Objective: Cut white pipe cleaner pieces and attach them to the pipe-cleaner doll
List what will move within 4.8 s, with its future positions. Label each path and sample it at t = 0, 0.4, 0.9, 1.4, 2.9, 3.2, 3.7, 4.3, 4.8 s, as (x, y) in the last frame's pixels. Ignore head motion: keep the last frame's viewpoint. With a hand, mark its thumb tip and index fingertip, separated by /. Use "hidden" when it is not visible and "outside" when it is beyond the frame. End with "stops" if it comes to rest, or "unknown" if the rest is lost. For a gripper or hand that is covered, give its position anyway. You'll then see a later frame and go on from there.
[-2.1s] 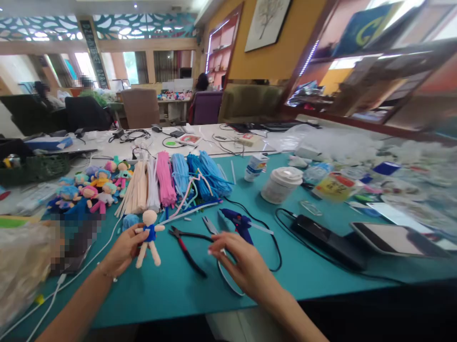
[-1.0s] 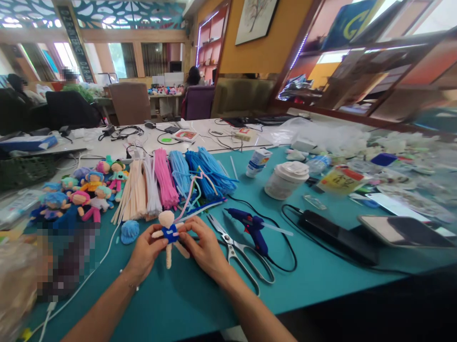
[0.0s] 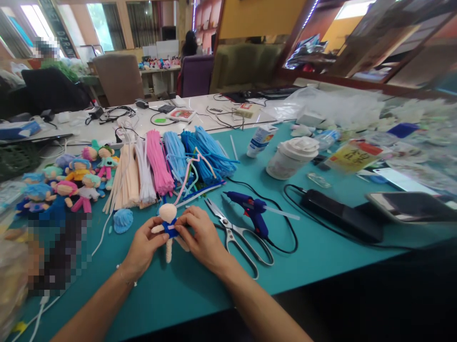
cream pipe-cleaner doll with blue top: (170, 229) (168, 231) (165, 229) (165, 230) (168, 234) (171, 235) (172, 235) (173, 235) (172, 239)
left hand: (172, 235)/(165, 222) (170, 230)/(166, 220) (166, 226)/(162, 221) (169, 227)/(164, 222) (170, 232)/(167, 224) (174, 236)/(169, 227) stops
right hand: (177, 223)/(176, 229) (174, 226)/(175, 231) (176, 225)/(175, 229) (173, 226)/(173, 230) (304, 286)/(303, 290) (192, 257)/(181, 248) (182, 258)/(171, 235) (181, 257)/(168, 235) (188, 246)/(178, 242)

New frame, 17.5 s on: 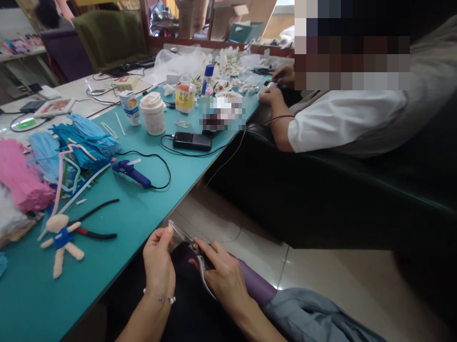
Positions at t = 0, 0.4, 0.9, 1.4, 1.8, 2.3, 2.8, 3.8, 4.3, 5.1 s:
silver scissors: (195, 248) (196, 249) (216, 237) (221, 231) (220, 233) (220, 233) (220, 234) (223, 234) stops
short white pipe cleaner piece: (171, 223) (170, 223) (175, 221) (174, 222) (176, 224) (177, 224) (178, 225) (180, 227) stops
left hand: (170, 223)/(167, 234) (170, 224)/(168, 234) (172, 221)/(171, 228) (167, 218)/(169, 226) (168, 219)/(172, 227) (170, 220)/(174, 227) (170, 220)/(175, 227) stops
right hand: (193, 255)/(192, 237) (192, 255)/(190, 239) (208, 241)/(203, 237) (222, 242)/(213, 223) (221, 247)/(213, 226) (221, 247)/(213, 228) (222, 250)/(213, 232) (227, 237)/(217, 225) (227, 238)/(218, 227) (227, 250)/(216, 230)

